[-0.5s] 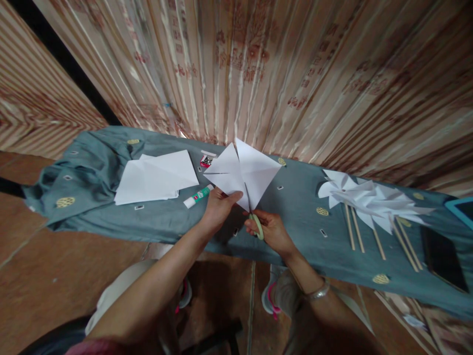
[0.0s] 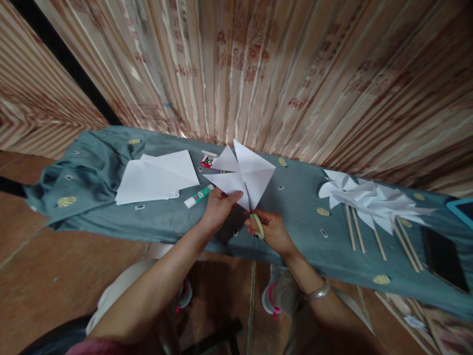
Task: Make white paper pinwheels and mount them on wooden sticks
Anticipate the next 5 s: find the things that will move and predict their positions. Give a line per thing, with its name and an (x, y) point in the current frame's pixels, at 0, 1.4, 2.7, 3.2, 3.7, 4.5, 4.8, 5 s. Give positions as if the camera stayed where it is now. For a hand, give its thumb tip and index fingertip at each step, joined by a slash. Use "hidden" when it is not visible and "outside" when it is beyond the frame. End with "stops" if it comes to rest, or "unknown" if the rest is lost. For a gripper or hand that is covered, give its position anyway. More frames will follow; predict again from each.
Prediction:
white paper square with diagonal slits: (241, 175) (244, 176) (235, 172) (266, 203) (257, 186) (227, 169) (234, 171) (236, 172)
scissors with pale green handles: (253, 215) (255, 217) (286, 213) (301, 205) (291, 197) (256, 219) (259, 219) (260, 220)
left hand: (245, 192)/(241, 194) (245, 196)/(242, 195) (233, 191)/(231, 188) (253, 209)/(251, 204) (251, 198)/(250, 194) (237, 181)/(228, 167) (243, 185)/(235, 173) (244, 186)/(238, 175)
right hand: (242, 223)/(243, 217) (245, 222)/(247, 222) (281, 213)/(276, 212) (285, 207)/(287, 202) (276, 196)/(278, 194) (252, 222)/(245, 225) (253, 221)/(248, 225) (253, 223)/(250, 225)

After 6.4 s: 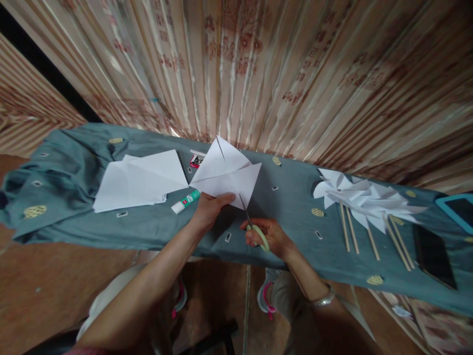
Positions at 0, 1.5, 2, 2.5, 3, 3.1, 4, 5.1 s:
left hand: (237, 194)/(232, 189) (233, 196)/(228, 190) (233, 196)/(228, 188) (236, 200)/(231, 190) (235, 199)/(230, 188) (236, 199)/(231, 189) (239, 204)/(233, 196) (241, 207)/(234, 201)

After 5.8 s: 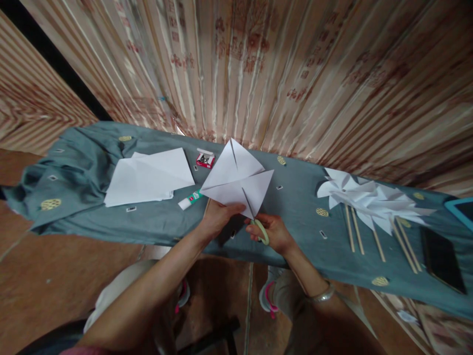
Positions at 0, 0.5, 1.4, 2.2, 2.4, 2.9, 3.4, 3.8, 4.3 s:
white paper square with diagonal slits: (239, 179) (237, 179) (235, 184) (252, 200) (251, 205) stops
scissors with pale green handles: (256, 221) (255, 221) (281, 224) (297, 210) stops
left hand: (245, 206)/(240, 196) (245, 205)/(239, 195) (239, 201)/(234, 189) (245, 219)/(246, 203) (247, 224)/(250, 209) (245, 208)/(249, 205) (240, 208)/(245, 206) (245, 211)/(249, 208) (242, 226)/(246, 203)
right hand: (243, 229)/(246, 226) (243, 229)/(246, 227) (269, 229)/(273, 215) (296, 219)/(301, 199) (266, 232)/(264, 209) (264, 234)/(253, 220) (260, 230)/(253, 226) (257, 226)/(253, 222) (250, 226)/(248, 219)

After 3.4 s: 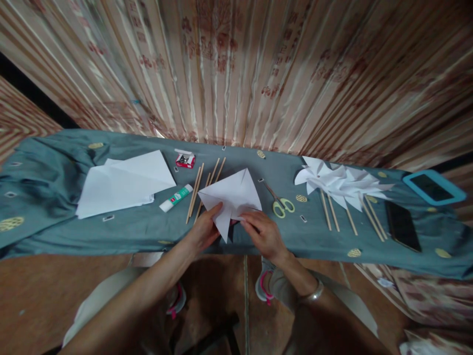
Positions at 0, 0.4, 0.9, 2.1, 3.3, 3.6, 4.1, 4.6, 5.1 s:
white paper square with diagonal slits: (232, 201) (233, 203) (233, 202) (232, 205) (236, 207) (236, 208) stops
scissors with pale green handles: (278, 201) (278, 201) (278, 201) (278, 201) (279, 203) (280, 210) (260, 237) (255, 233) (256, 237)
left hand: (223, 204)/(227, 201) (227, 206)/(231, 203) (225, 221)/(227, 199) (226, 231)/(231, 226) (232, 230)/(241, 217) (225, 240)/(230, 218) (226, 231)/(228, 222) (222, 226)/(229, 222) (229, 235)/(235, 229)
right hand: (243, 222)/(236, 220) (240, 219)/(237, 216) (234, 220)/(232, 214) (251, 206)/(246, 204) (284, 212)/(282, 203) (285, 220)/(283, 212) (267, 238)/(254, 249) (258, 233)/(247, 244) (257, 237)/(248, 250)

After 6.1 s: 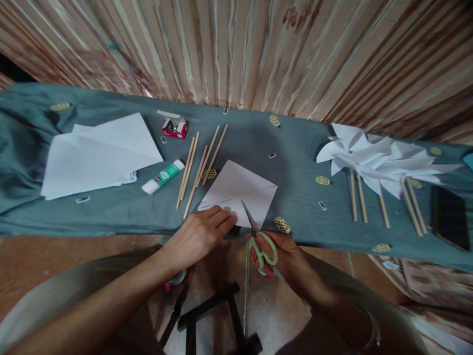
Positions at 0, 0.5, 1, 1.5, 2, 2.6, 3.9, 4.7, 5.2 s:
scissors with pale green handles: (256, 236) (256, 236) (260, 245) (282, 238) (282, 237) (282, 230) (270, 229) (269, 229) (272, 236)
left hand: (230, 229)/(236, 221) (230, 229)/(237, 222) (226, 223)/(233, 218) (210, 201)/(221, 200) (207, 200)/(219, 193) (227, 221)/(237, 214) (220, 219)/(233, 215) stops
right hand: (256, 233)/(246, 244) (254, 234)/(245, 244) (256, 241)/(249, 257) (280, 242)/(277, 253) (276, 242)/(279, 252) (277, 230)/(271, 239) (265, 230)/(262, 244) (265, 228)/(269, 248) (268, 245)/(268, 250)

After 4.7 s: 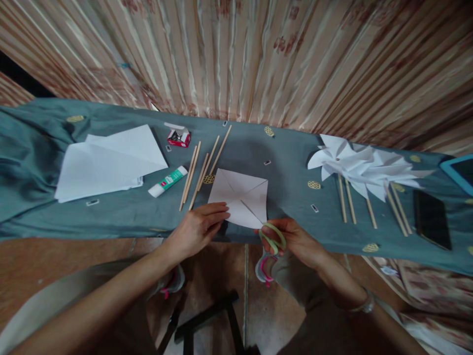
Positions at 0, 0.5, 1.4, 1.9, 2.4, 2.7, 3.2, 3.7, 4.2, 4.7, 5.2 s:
white paper square with diagonal slits: (238, 198) (241, 202) (239, 202) (238, 203) (232, 191) (232, 192) (227, 188) (227, 196) (235, 194) stops
scissors with pale green handles: (265, 227) (267, 233) (282, 226) (276, 227) (268, 225) (259, 224) (267, 223) (265, 232) (293, 194) stops
left hand: (221, 221)/(232, 217) (218, 220)/(232, 216) (210, 204)/(217, 207) (222, 205)/(221, 219) (221, 195)/(221, 189) (238, 204)/(231, 191) (226, 204)/(221, 192) (224, 209)/(221, 194) (230, 205)/(225, 188) (225, 193)/(221, 173) (223, 239)/(230, 212)
right hand: (261, 226)/(266, 246) (263, 242)/(265, 248) (280, 235)/(275, 234) (273, 240)/(269, 236) (262, 230)/(259, 237) (252, 229)/(252, 239) (266, 231)/(256, 234) (266, 243)/(254, 241) (288, 202)/(298, 188) (274, 202)/(272, 187) (234, 237)/(233, 209)

